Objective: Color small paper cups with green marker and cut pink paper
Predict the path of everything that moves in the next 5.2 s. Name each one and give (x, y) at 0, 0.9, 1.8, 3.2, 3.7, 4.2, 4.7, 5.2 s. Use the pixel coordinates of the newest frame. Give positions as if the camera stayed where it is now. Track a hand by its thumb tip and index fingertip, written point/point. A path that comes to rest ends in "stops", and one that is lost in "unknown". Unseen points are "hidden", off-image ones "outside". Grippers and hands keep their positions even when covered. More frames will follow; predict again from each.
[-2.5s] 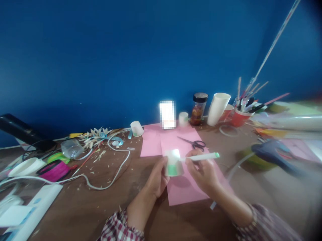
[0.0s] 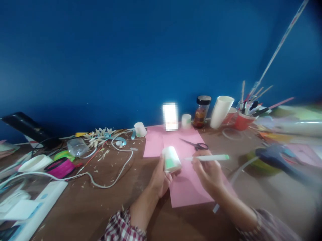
small white paper cup with green coloring: (172, 159) (176, 159) (180, 160) stops
white marker with green end: (209, 158) (206, 160) (207, 163) stops
left hand: (163, 153)/(173, 154) (173, 158)/(176, 157) (177, 160)/(179, 154) stops

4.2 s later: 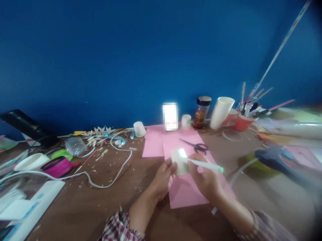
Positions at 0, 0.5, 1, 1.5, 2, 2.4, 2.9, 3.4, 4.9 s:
small white paper cup with green coloring: (180, 162) (180, 162) (180, 162) (180, 162) (180, 162) (179, 161) (179, 161) (180, 161) (173, 159)
white marker with green end: (205, 165) (205, 165) (206, 165) (205, 164) (205, 165) (204, 165) (204, 164) (207, 164) (221, 173)
left hand: (177, 161)/(180, 156) (178, 162)/(180, 156) (178, 162)/(180, 155) (178, 162)/(180, 156) (177, 161)/(179, 156) (177, 161)/(178, 157) (176, 161)/(179, 156) (176, 160)/(178, 156) (167, 157)/(175, 157)
right hand: (191, 161)/(189, 163) (191, 161)/(189, 163) (192, 162)/(190, 162) (191, 161)/(189, 162) (191, 162)/(190, 165) (191, 162)/(189, 164) (191, 162)/(190, 165) (192, 160)/(191, 162) (199, 164)/(200, 165)

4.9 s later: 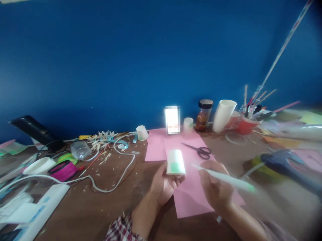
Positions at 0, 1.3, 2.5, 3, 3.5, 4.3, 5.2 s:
small white paper cup with green coloring: (176, 163) (182, 166) stops
white marker with green end: (225, 178) (208, 174) (208, 174) (210, 172) (210, 169) (213, 171) (215, 170)
left hand: (170, 161)/(177, 161) (181, 169)/(180, 161) (182, 169)/(180, 161) (182, 169)/(180, 161) stops
right hand: (202, 169)/(202, 170) (192, 168)/(191, 170) (192, 168)/(191, 170) (194, 167)/(193, 168) (195, 165)/(194, 166) stops

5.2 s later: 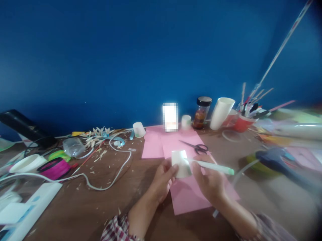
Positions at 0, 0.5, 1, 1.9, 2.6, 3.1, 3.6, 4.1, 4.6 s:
white marker with green end: (213, 167) (211, 168) (210, 168) (203, 169) stops
right hand: (195, 161)/(194, 162) (194, 163)/(193, 164) (193, 163)/(192, 164) (189, 165)/(188, 166) (189, 164)/(188, 166) (189, 165)/(188, 166) (189, 165)/(188, 167) stops

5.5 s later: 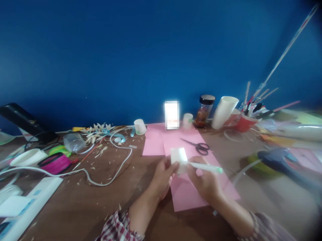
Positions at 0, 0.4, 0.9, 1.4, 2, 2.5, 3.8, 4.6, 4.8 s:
white marker with green end: (204, 167) (205, 165) (206, 163) (208, 164) (206, 164) (207, 162) stops
right hand: (190, 164)/(189, 166) (191, 162)/(190, 165) (193, 160)/(192, 162) (193, 161)/(192, 163) (191, 162)/(190, 164) (193, 160)/(192, 162) (196, 159)/(194, 161) (193, 160)/(192, 161) (193, 160)/(193, 162)

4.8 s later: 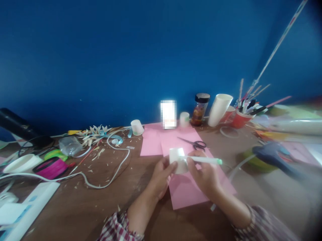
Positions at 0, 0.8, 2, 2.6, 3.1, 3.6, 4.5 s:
small white paper cup with green coloring: (178, 161) (177, 160) (171, 154) (171, 151) (174, 151) (173, 155) (169, 156)
white marker with green end: (204, 159) (202, 160) (209, 160) (197, 165) (195, 168) (194, 176) (213, 159)
left hand: (177, 161)/(176, 155) (176, 160)/(176, 154) (165, 155)/(171, 156) (162, 153)/(172, 152) (178, 162)/(178, 158) (178, 162)/(178, 161) (176, 162)/(174, 161)
right hand: (190, 158)/(189, 160) (189, 160)/(189, 163) (194, 157)/(192, 156) (185, 161)/(186, 154) (187, 163)/(185, 160) (186, 170)/(180, 165) (197, 159)/(194, 162)

